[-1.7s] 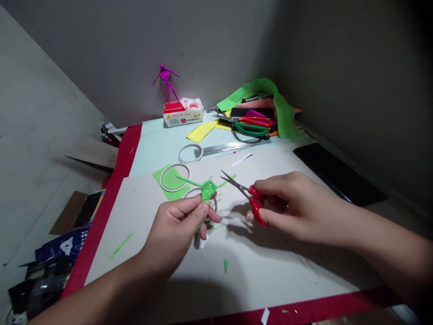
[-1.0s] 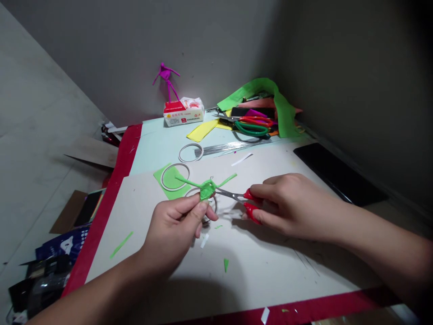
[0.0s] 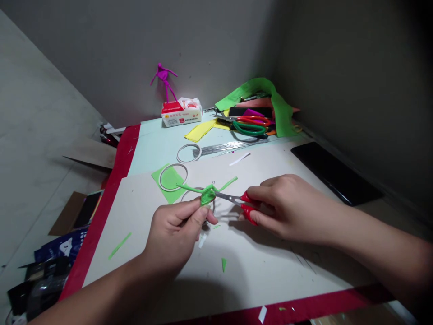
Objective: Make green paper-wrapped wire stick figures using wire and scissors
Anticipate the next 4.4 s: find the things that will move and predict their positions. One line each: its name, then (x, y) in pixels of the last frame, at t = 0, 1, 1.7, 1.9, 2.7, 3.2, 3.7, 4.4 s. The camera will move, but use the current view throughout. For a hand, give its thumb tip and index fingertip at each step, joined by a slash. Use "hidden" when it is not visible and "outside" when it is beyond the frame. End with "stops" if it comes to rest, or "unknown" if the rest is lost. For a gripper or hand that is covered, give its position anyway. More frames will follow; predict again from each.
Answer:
right hand: (250, 212)/(259, 214) (249, 206)/(261, 209) (251, 206)/(261, 208) (250, 206)/(260, 207) (246, 202)/(254, 207) (246, 201)/(254, 208) (253, 206)/(263, 204) (255, 209)/(270, 210)

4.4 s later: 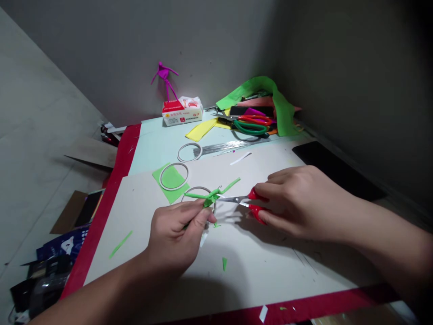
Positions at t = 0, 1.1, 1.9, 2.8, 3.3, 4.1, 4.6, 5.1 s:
small red-handled scissors: (246, 200) (242, 199) (238, 200) (244, 198) (242, 202) (238, 200) (237, 198) (243, 193)
right hand: (256, 208)/(271, 209) (250, 206)/(262, 208) (248, 207)/(262, 209) (254, 206)/(268, 208) (252, 211)/(267, 212) (247, 208)/(261, 211) (246, 203)/(256, 206) (252, 202)/(262, 201)

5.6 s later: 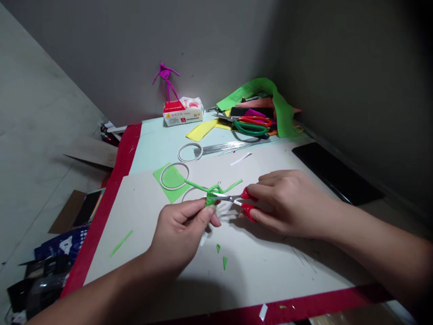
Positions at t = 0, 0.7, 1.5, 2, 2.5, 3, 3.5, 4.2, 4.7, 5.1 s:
green paper-wrapped stick figure: (212, 197) (211, 196) (209, 193) (207, 192) (209, 195) (214, 199) (213, 200) (208, 192) (233, 221) (242, 227)
small red-handled scissors: (239, 200) (234, 199) (233, 196) (244, 192) (243, 195) (247, 200) (245, 200) (259, 194) (267, 165) (276, 166)
left hand: (213, 208)/(217, 226) (213, 208)/(217, 226) (211, 205)/(216, 224) (209, 204)/(214, 222) (209, 206)/(216, 224) (212, 209)/(219, 228) (213, 209)/(219, 226) (209, 204)/(216, 220) (218, 227)/(230, 211) (231, 238)/(238, 240)
right hand: (249, 208)/(259, 207) (244, 205)/(255, 207) (243, 201)/(252, 207) (254, 200)/(264, 201) (254, 202)/(268, 202) (256, 206)/(267, 207) (253, 206)/(266, 207) (255, 192)/(258, 198) (248, 185)/(243, 174) (250, 189)/(250, 175)

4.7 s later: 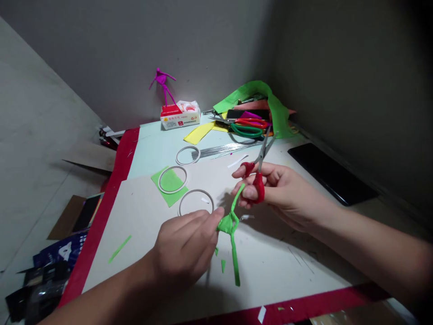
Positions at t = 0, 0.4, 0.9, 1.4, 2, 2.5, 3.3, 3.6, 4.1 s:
green paper-wrapped stick figure: (228, 224) (236, 230) (217, 200) (217, 202) (233, 195) (224, 206) (217, 205) (228, 226) (223, 241)
small red-handled scissors: (258, 169) (265, 170) (247, 174) (237, 175) stops
left hand: (214, 230)/(225, 214) (227, 240)/(234, 243) (211, 210)/(213, 225) (208, 212)/(217, 224) (213, 246)/(222, 254) (230, 223)/(231, 241) (230, 222)/(234, 231) (239, 239)/(244, 261) (242, 243)/(240, 262)
right hand: (241, 189)/(237, 177) (243, 193)/(243, 178) (252, 181)/(257, 184) (243, 187)/(244, 197) (238, 196)/(256, 213) (237, 204)/(247, 221) (226, 204)/(232, 208) (233, 219)/(224, 209) (224, 239)/(216, 227)

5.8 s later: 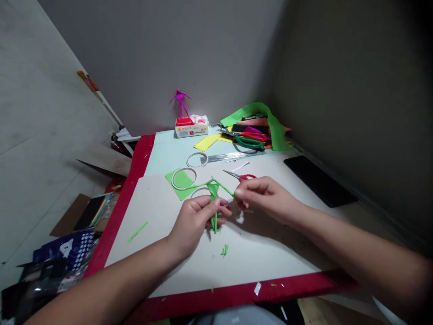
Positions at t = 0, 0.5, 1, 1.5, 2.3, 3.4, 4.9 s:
green paper-wrapped stick figure: (213, 190) (246, 225) (246, 224) (247, 215) (213, 169) (175, 168) (201, 180)
larger white tape roll: (202, 200) (202, 200) (202, 200) (202, 200) (204, 202) (217, 179) (217, 179)
left hand: (224, 200)/(229, 205) (246, 237)/(244, 249) (249, 235)/(247, 248) (225, 192)/(240, 220) (210, 183)/(218, 190) (185, 172)/(189, 171) (217, 192)/(223, 195)
right hand: (235, 192)/(238, 204) (236, 211)/(235, 210) (239, 208)/(237, 211) (244, 187)/(244, 188) (234, 205)/(222, 203) (198, 306)/(176, 252) (213, 211)/(223, 196)

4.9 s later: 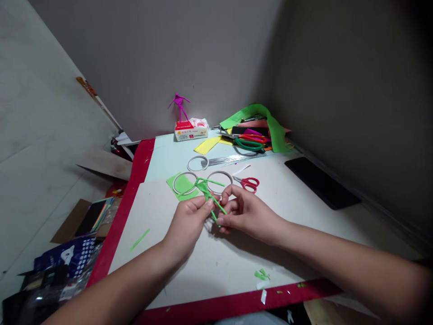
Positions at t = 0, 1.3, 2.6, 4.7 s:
green paper-wrapped stick figure: (204, 188) (220, 214) stops
thin white tape roll: (185, 183) (182, 184) (171, 192) hidden
left hand: (220, 200)/(226, 202) (176, 178)/(178, 175) (179, 178)/(186, 179) (170, 106)/(187, 103)
right hand: (216, 221)/(226, 204) (237, 218)/(251, 227) (193, 184)/(195, 176) (208, 122)/(213, 100)

